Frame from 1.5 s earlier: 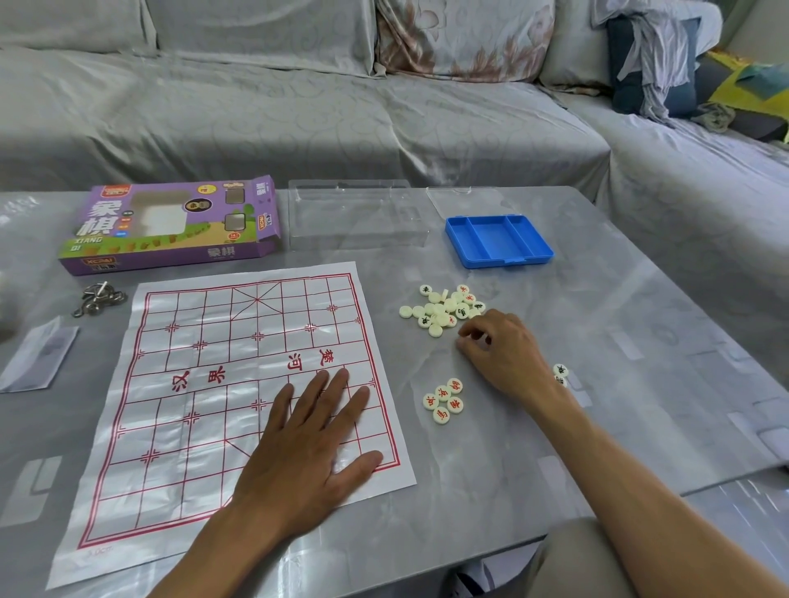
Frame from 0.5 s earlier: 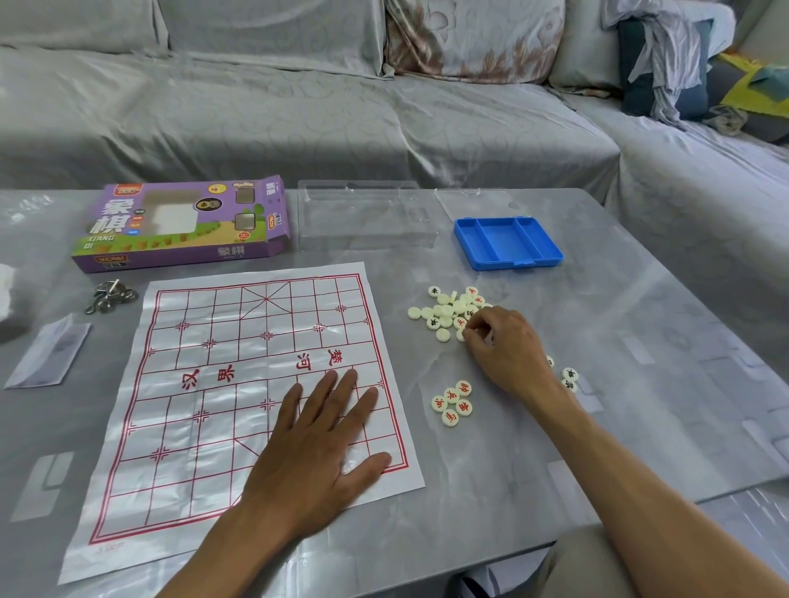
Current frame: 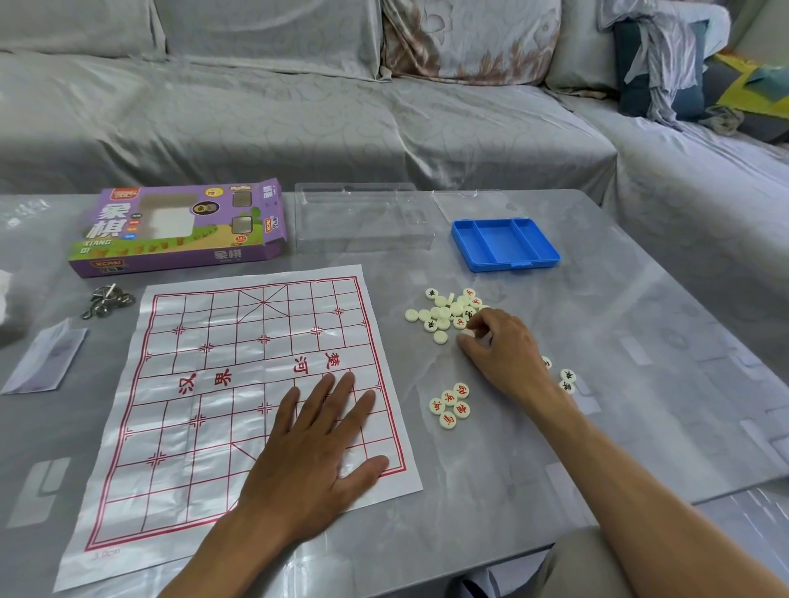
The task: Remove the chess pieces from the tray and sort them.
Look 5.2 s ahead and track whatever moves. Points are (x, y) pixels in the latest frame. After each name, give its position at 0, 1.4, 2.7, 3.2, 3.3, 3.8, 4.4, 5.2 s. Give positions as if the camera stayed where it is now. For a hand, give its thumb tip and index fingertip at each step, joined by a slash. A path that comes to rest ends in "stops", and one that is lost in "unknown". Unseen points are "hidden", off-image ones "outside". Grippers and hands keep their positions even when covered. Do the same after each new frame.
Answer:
round chess piece with red character: (460, 322) (459, 321) (459, 326) (437, 387) stops
round chess piece with red character: (467, 334) (448, 378) stops
round chess piece with black character: (440, 337) (440, 337) (440, 337) (440, 337) (440, 337) (440, 337) (439, 335) (456, 362)
round chess piece with red character: hidden hidden hidden hidden hidden (459, 343) (424, 393) (424, 393)
right hand: (461, 335)/(467, 334) (474, 332)/(461, 325) (478, 333)/(459, 324) (458, 352)/(447, 348) (450, 341)/(442, 326) (462, 329)/(457, 338) (440, 339)/(432, 334) (460, 357)/(446, 342)

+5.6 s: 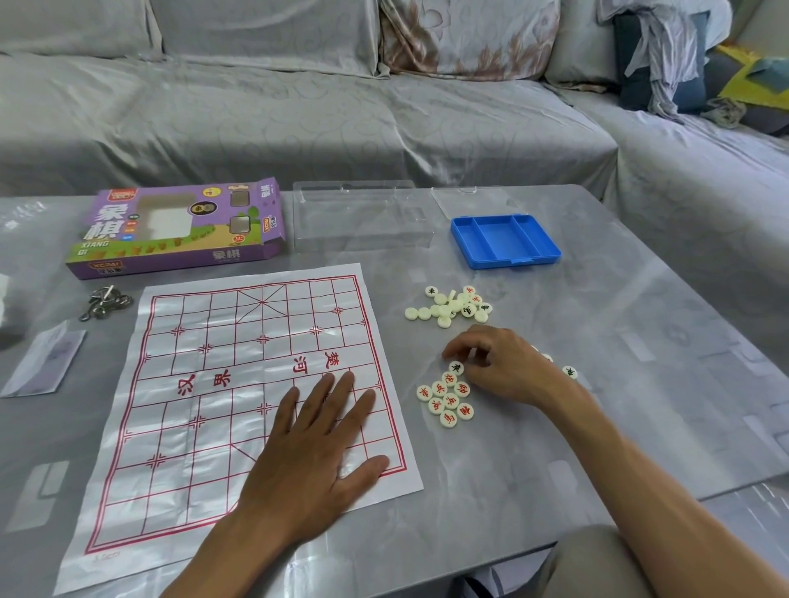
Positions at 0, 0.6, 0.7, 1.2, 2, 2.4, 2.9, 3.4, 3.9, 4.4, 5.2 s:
round chess piece with black character: (456, 367) (518, 357) (518, 357) hidden hidden hidden hidden hidden hidden hidden hidden
round chess piece with black character: hidden hidden hidden hidden hidden hidden hidden (468, 312) (470, 316) (478, 337) hidden
right hand: (461, 370)/(443, 361) (425, 397)/(416, 375) (414, 402)/(408, 389) (445, 335)/(447, 328) (461, 333)/(459, 327) (499, 338)/(496, 342) (463, 338)/(461, 333) (495, 329)/(496, 316) (467, 328)/(471, 305) (468, 332)/(473, 324) (486, 320)/(484, 327)

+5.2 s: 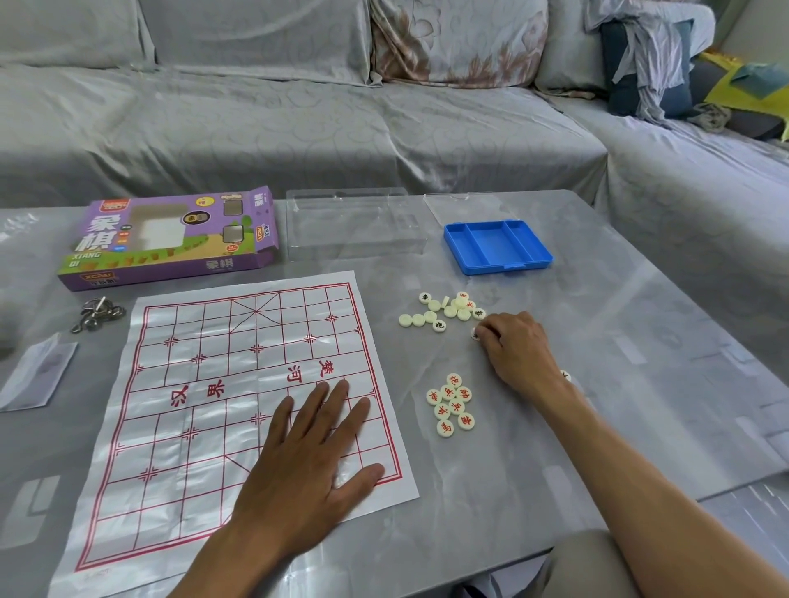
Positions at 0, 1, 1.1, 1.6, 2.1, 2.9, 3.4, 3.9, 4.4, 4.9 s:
round chess piece with black character: (478, 313) (478, 313) (478, 313) (478, 313) (478, 313) (478, 313) (495, 331) hidden hidden hidden
right hand: (480, 325)/(478, 333) (478, 341)/(475, 318) (486, 336)/(488, 308) (491, 337)/(481, 338) (441, 326)/(456, 321) (495, 334)/(498, 316) (490, 330)/(490, 333) (461, 314)/(469, 313) (476, 309)/(470, 306) (481, 336)/(482, 339)

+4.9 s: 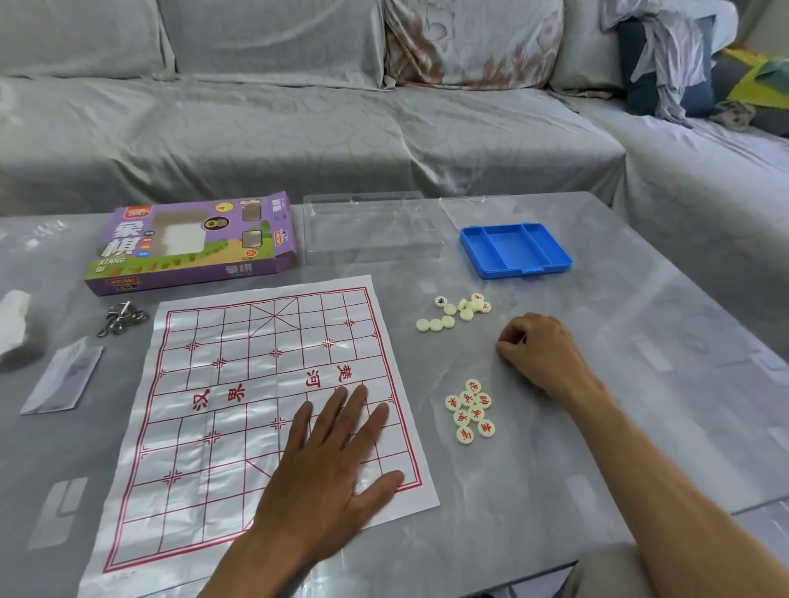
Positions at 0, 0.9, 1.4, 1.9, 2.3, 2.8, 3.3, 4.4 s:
round chess piece with red character: hidden (488, 314) (492, 324) (468, 374) (461, 383) hidden hidden hidden
round chess piece with red character: hidden hidden (485, 308) (485, 308) (485, 308) (460, 381) (460, 381) hidden
left hand: (402, 472)/(391, 396) (404, 469)/(389, 411) (403, 470)/(391, 395) (403, 472)/(392, 396) (403, 471)/(387, 417) (403, 477)/(391, 393) (405, 468)/(391, 403) (402, 474)/(385, 419)
right hand: (500, 341)/(502, 345) (481, 317)/(488, 316) (495, 315)/(490, 311) (468, 362)/(463, 361) (482, 316)/(487, 307) (470, 349)/(461, 344) (466, 312)/(469, 310) (468, 315)/(467, 303)

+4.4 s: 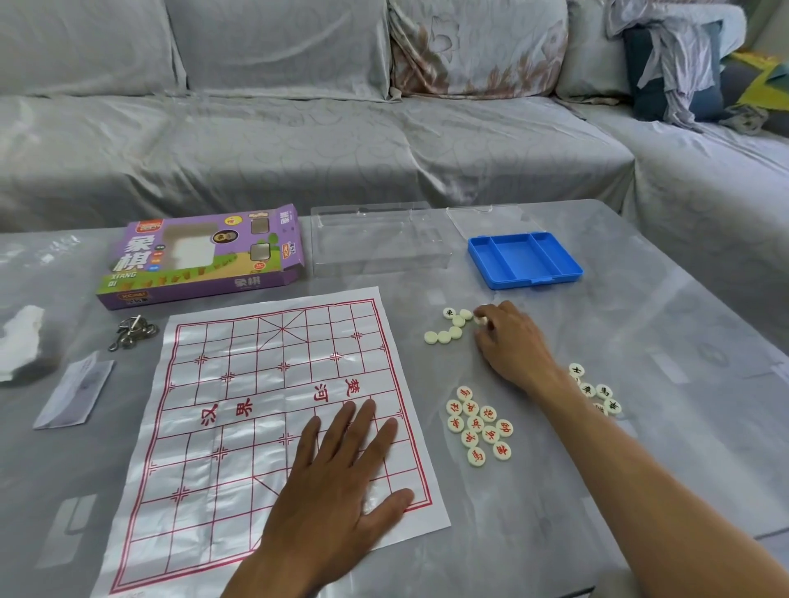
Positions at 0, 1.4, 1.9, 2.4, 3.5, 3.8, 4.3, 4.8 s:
round chess piece with red character: hidden (487, 309) (479, 393) (479, 392) hidden hidden hidden hidden
round chess piece with red character: hidden (458, 321) (458, 321) (458, 321) (480, 332) (486, 335) (472, 382) (471, 385)
left hand: (411, 492)/(393, 434) (414, 492)/(397, 434) (412, 496)/(400, 410) stops
right hand: (476, 327)/(475, 314) (488, 325)/(484, 300) (484, 369)/(471, 370) (479, 320)/(474, 323) (469, 330)/(449, 323) (487, 323)/(481, 317) (472, 373)/(467, 368) (465, 326)/(460, 327)

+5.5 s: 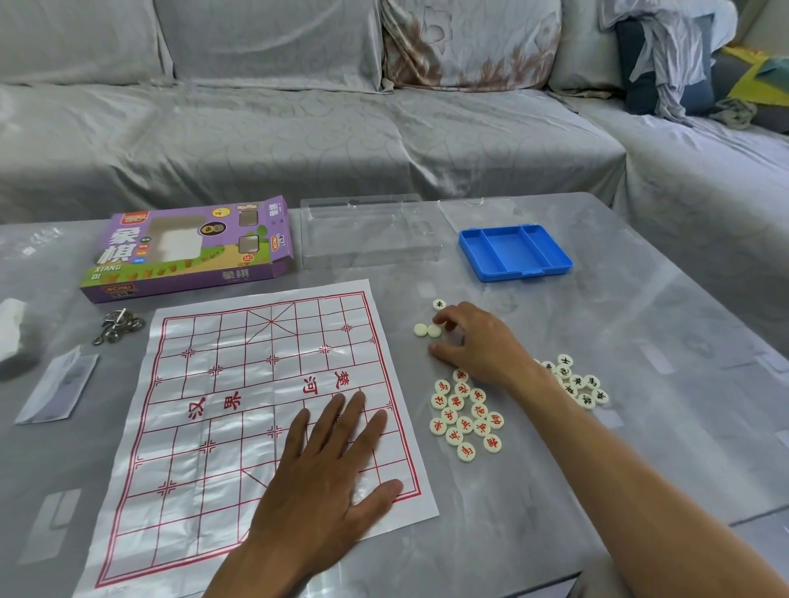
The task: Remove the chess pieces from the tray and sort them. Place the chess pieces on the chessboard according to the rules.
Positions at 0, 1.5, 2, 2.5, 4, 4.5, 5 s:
round cream chess piece: (420, 329) (440, 354) (503, 364) hidden hidden hidden hidden
bunch of red-character chess pieces: hidden (465, 414) (465, 414) (465, 414) (440, 369) (454, 375) (454, 375)
bunch of black-character chess pieces: hidden (563, 386) (563, 386) (563, 386) (563, 386) (554, 382) (545, 389)
left hand: (404, 477)/(389, 406) (401, 486)/(389, 405) (400, 479)/(387, 404) (403, 474)/(388, 414) (397, 479)/(384, 400) (378, 491)/(378, 425) (372, 497)/(362, 433)
right hand: (430, 338)/(436, 325) (437, 343)/(437, 345) (492, 358)/(492, 358) (439, 309)/(436, 303) (428, 362)/(454, 323) (499, 358)/(554, 331) (390, 495)/(378, 464)

